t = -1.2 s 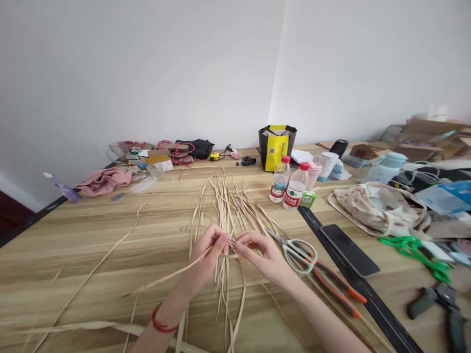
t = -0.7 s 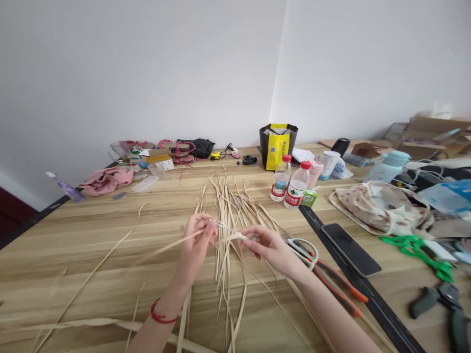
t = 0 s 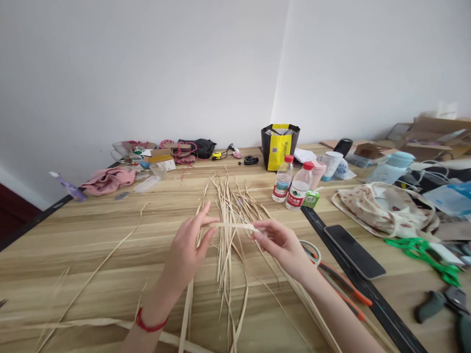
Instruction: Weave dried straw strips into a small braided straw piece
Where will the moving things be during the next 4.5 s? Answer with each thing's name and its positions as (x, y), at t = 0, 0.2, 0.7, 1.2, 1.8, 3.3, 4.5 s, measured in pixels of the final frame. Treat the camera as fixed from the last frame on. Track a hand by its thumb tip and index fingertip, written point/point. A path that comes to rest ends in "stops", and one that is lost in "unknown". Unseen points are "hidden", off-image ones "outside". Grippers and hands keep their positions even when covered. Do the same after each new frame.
small straw braid on thin metal wires: (256, 230) (254, 229) (241, 266) (251, 299) (248, 265) (273, 227) (250, 252)
left hand: (213, 230)/(215, 207) (217, 235)/(222, 235) (223, 234)/(228, 237) (212, 225)/(214, 224) (220, 237)/(229, 237) (212, 250)/(225, 247) (209, 240)/(221, 229)
right hand: (254, 236)/(251, 229) (255, 237)/(252, 230) (249, 270)/(236, 269) (265, 294)/(250, 303) (258, 264)/(250, 264) (268, 227)/(272, 237) (240, 271)/(255, 257)

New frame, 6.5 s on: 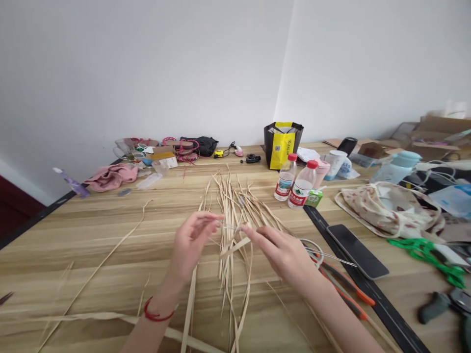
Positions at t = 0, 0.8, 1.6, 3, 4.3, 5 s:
small straw braid on thin metal wires: (247, 238) (254, 223) (250, 234) (250, 239) (247, 242) (214, 228)
left hand: (217, 222)/(215, 220) (222, 299)/(227, 308) (241, 239)/(243, 242) (246, 241)/(242, 246) (243, 240)/(241, 244) (210, 214)/(214, 225)
right hand: (267, 242)/(242, 228) (260, 231)/(253, 220) (258, 246)/(246, 231) (251, 244)/(245, 235) (254, 228)/(244, 236) (237, 248)/(230, 253)

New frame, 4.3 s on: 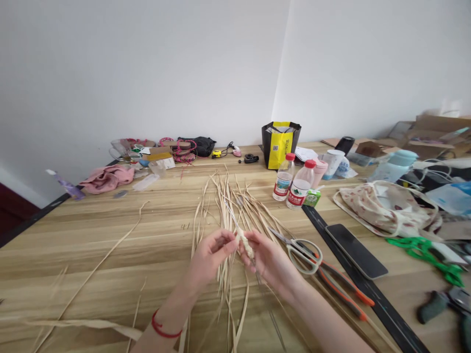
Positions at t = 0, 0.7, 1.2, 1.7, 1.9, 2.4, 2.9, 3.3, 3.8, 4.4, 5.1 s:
small straw braid on thin metal wires: (245, 244) (211, 230) (214, 230) (217, 229) (194, 215) (198, 217) (208, 225) (209, 229) (221, 234) (205, 224) (209, 225)
left hand: (241, 242)/(239, 247) (207, 216)/(211, 227) (210, 219)/(221, 224) (220, 227)/(224, 231) (201, 216)/(208, 220) (213, 222)/(213, 225) (194, 215)/(197, 218) (199, 224)/(197, 227) (213, 231)/(207, 230) (199, 219)/(198, 220) (203, 220)/(200, 221)
right hand: (252, 230)/(242, 238) (234, 250)/(228, 255) (234, 249)/(230, 253) (233, 248)/(227, 258) (234, 247)/(231, 254) (235, 245)/(233, 254) (249, 243)/(250, 251) (254, 242)/(253, 247) (253, 243)/(253, 252) (263, 245)/(255, 242) (272, 236)/(274, 250)

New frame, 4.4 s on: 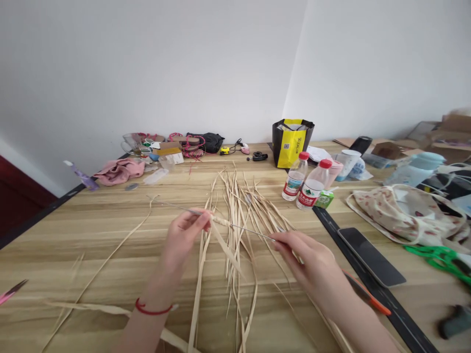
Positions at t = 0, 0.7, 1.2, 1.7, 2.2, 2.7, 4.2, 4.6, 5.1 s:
small straw braid on thin metal wires: (219, 221) (223, 221) (224, 223) (228, 224) (231, 226) (236, 230) (249, 241) (262, 242) (264, 243)
left hand: (213, 215)/(211, 215) (217, 216)/(213, 217) (218, 217)/(215, 218) (224, 219)/(221, 220) (225, 221)/(224, 223) (229, 224)/(227, 225) (243, 231)/(242, 234) (247, 230)/(252, 238) (243, 224)/(247, 247)
right hand: (278, 245)/(269, 241) (288, 236)/(289, 250) (288, 237)/(287, 250) (283, 238)/(284, 253) (282, 240)/(282, 255) (281, 241)/(279, 254) (263, 259)/(260, 246) (259, 249)/(256, 240) (259, 250)/(257, 239)

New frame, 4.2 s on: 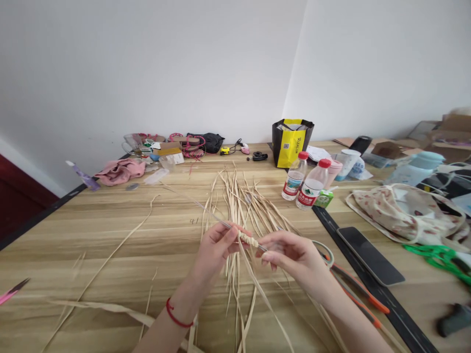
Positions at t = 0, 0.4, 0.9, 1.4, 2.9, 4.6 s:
small straw braid on thin metal wires: (249, 240) (261, 241) (263, 242) (267, 251) (285, 265) (279, 248)
left hand: (242, 230)/(242, 233) (246, 229)/(252, 237) (242, 223)/(247, 246) (248, 232)/(246, 261) (254, 256)/(238, 269) (197, 218)/(204, 226)
right hand: (262, 257)/(259, 245) (258, 248)/(256, 239) (259, 249)/(256, 238) (254, 248)/(252, 244) (267, 267)/(271, 266) (277, 251)/(273, 253)

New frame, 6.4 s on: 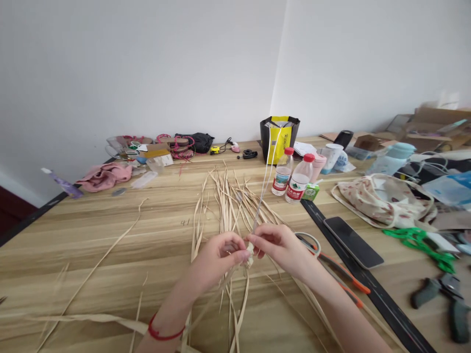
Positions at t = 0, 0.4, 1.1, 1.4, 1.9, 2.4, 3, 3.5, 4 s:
small straw braid on thin metal wires: (249, 254) (254, 256) (253, 253) (264, 250) (269, 256) (268, 257) (260, 256) (258, 270) (265, 272)
left hand: (254, 254)/(247, 256) (256, 256)/(247, 255) (258, 252)/(250, 256) (268, 265)/(265, 274) (269, 270)/(268, 283) (264, 271)/(265, 285) (261, 254)/(256, 278) (268, 246)/(267, 261) (275, 249)/(273, 266)
right hand: (245, 238)/(252, 253) (247, 237)/(246, 242) (247, 232)/(246, 236) (250, 233)/(244, 237) (247, 239)/(239, 246) (244, 238)/(238, 246) (247, 236)/(243, 242) (253, 218)/(247, 225) (254, 216)/(252, 224)

